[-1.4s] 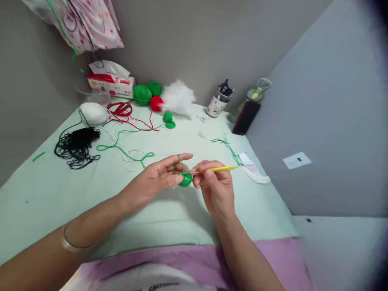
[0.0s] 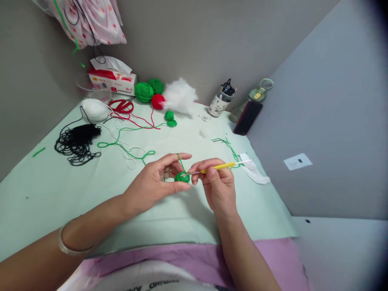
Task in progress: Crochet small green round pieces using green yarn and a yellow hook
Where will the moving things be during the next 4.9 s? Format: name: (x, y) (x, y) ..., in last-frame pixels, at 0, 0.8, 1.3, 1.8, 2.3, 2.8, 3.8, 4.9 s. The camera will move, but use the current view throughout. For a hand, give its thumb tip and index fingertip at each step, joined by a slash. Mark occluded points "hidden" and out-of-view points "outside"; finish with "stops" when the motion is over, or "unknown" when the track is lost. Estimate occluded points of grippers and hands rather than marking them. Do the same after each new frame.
small green crocheted ball: (182, 178) (181, 183) (179, 180) (177, 173) (181, 167) (184, 173) (181, 174) (178, 172)
yellow crochet hook: (218, 167) (219, 165) (222, 170) (216, 206) (213, 213) (225, 199) (229, 211) (229, 167)
left hand: (192, 185)/(191, 157) (194, 192)/(196, 166) (192, 187)/(193, 166) (186, 172)/(189, 157) (185, 167)/(187, 150) (193, 181)/(191, 147) (191, 184)/(192, 148) (181, 159)/(196, 160)
right hand: (209, 165)/(199, 169) (211, 166)/(201, 174) (204, 173)/(193, 177) (192, 186)/(183, 179) (192, 186)/(183, 181) (200, 182)/(187, 179) (202, 186)/(193, 182) (215, 166)/(208, 167)

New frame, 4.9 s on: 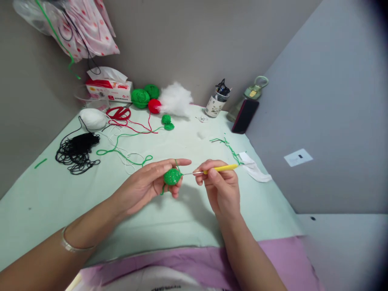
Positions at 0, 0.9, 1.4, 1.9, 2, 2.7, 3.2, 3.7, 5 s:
small green crocheted ball: (172, 176) (181, 184) (176, 179) (178, 179) (179, 178) (179, 181) (176, 184) (175, 183) (178, 174)
yellow crochet hook: (222, 168) (217, 179) (216, 170) (224, 180) (226, 182) (219, 169) (219, 172) (220, 176) (200, 219)
left hand: (175, 163)/(190, 163) (189, 189)/(184, 150) (186, 185)/(180, 147) (184, 184)/(181, 151) (183, 183)/(181, 151) (187, 187)/(184, 155) (187, 190)/(186, 163) (187, 190)/(186, 164) (179, 176)/(178, 152)
right hand: (207, 169)/(201, 170) (196, 179)/(188, 179) (203, 171)/(195, 172) (202, 178)/(193, 180) (202, 179)/(193, 181) (207, 169)/(200, 173) (205, 175)/(196, 178) (199, 179)/(190, 182) (187, 196)/(173, 193)

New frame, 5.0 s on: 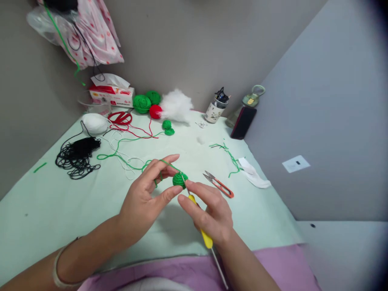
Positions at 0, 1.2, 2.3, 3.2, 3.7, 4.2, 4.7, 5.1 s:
small green crocheted ball: (180, 180) (183, 181) (168, 182) (173, 182) (173, 186) (183, 187) (187, 181) (183, 186)
yellow crochet hook: (202, 226) (201, 223) (228, 211) (220, 176) (220, 176) (225, 186) (220, 176) (217, 180)
left hand: (181, 183)/(180, 159) (184, 180)/(183, 158) (172, 169)/(185, 159) (179, 167)/(188, 166) (179, 169)/(191, 171) (192, 195)/(191, 165) (181, 170)/(188, 163) (186, 173)/(189, 164)
right hand: (188, 202)/(176, 200) (189, 193)/(178, 186) (199, 196)/(190, 193) (209, 173)/(202, 174) (210, 176)/(202, 178) (203, 183)/(196, 181) (201, 171)/(194, 169) (196, 175)/(188, 175)

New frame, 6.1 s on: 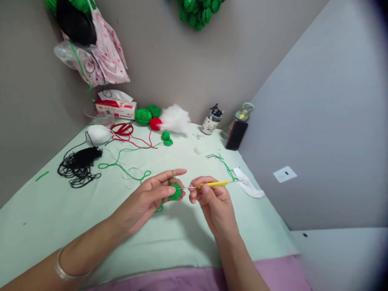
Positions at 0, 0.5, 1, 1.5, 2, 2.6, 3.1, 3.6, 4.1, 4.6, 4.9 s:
small green crocheted ball: (175, 192) (181, 195) (179, 193) (175, 200) (179, 204) (175, 199) (181, 206) (184, 204) (179, 203) stops
yellow crochet hook: (213, 184) (214, 190) (214, 189) (217, 211) (204, 218) (217, 192) (212, 214) (221, 198) (222, 206) (223, 194) (233, 205)
left hand: (180, 186)/(187, 171) (184, 185)/(187, 170) (186, 196)/(184, 171) (180, 187)/(187, 175) (185, 190)/(185, 172) (182, 185)/(185, 178) (188, 190)/(191, 181) (191, 198)/(195, 186) (190, 186)/(188, 164) (188, 187)/(185, 168) (188, 187)/(189, 174)
right hand: (202, 182)/(194, 184) (197, 185)/(187, 184) (199, 186)/(189, 185) (196, 196)/(187, 192) (187, 196)/(178, 192) (202, 187)/(195, 186) (191, 197)/(184, 192) (199, 192)/(193, 191) (195, 193)/(189, 189) (203, 191)/(194, 190) (207, 197)/(201, 193)

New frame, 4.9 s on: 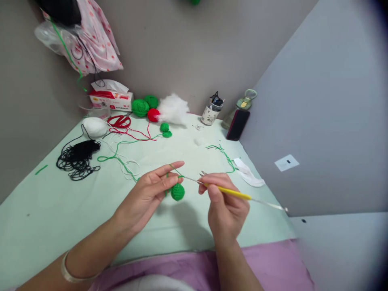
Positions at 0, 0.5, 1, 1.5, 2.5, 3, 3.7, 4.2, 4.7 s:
small green crocheted ball: (178, 192) (177, 201) (178, 198) (178, 205) (182, 202) (167, 202) (184, 198) (165, 202) (179, 207)
yellow crochet hook: (232, 192) (193, 218) (217, 189) (219, 190) (216, 184) (220, 189) (219, 183) (222, 179) (211, 179)
left hand: (185, 176)/(186, 164) (186, 176)/(186, 165) (189, 179)/(183, 162) (190, 183)/(187, 165) (188, 183)/(188, 168) (185, 179)/(186, 165) (188, 183)/(186, 167) (183, 180)/(186, 168) (187, 176)/(190, 174)
right hand: (205, 185)/(198, 181) (187, 191)/(175, 184) (194, 183)/(186, 181) (197, 184)/(190, 182) (199, 179)/(194, 179) (199, 181)/(194, 180) (201, 179)/(195, 179) (208, 175)/(202, 178) (197, 176)/(189, 176)

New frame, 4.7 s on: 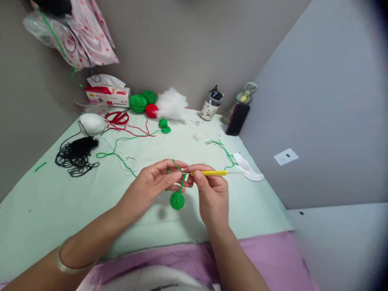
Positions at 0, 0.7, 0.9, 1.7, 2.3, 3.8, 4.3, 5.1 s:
small green crocheted ball: (177, 200) (146, 166) (135, 176) (147, 174) (161, 174) (169, 159) (169, 161) (185, 140)
yellow crochet hook: (210, 173) (143, 152) (128, 170) (143, 166) (200, 166) (204, 149) (203, 148) (208, 122)
orange thread snips: hidden (212, 174) (210, 174) (172, 175) (184, 175) stops
green yarn strand: (123, 160) (114, 152) (114, 152) (117, 152) (121, 158) stops
left hand: (185, 171)/(188, 168) (140, 146)/(138, 153) (137, 153)/(134, 161) (146, 151)/(144, 161) (179, 158)/(176, 158) (171, 158)/(177, 156) (172, 156)/(172, 158) (166, 153)/(167, 151)
right hand: (195, 170)/(188, 171) (214, 177)/(212, 179) (213, 171)/(208, 174) (169, 179)/(172, 179) (196, 150)/(184, 139) (190, 147)/(189, 153) (189, 147)/(187, 153) (193, 124)/(195, 131)

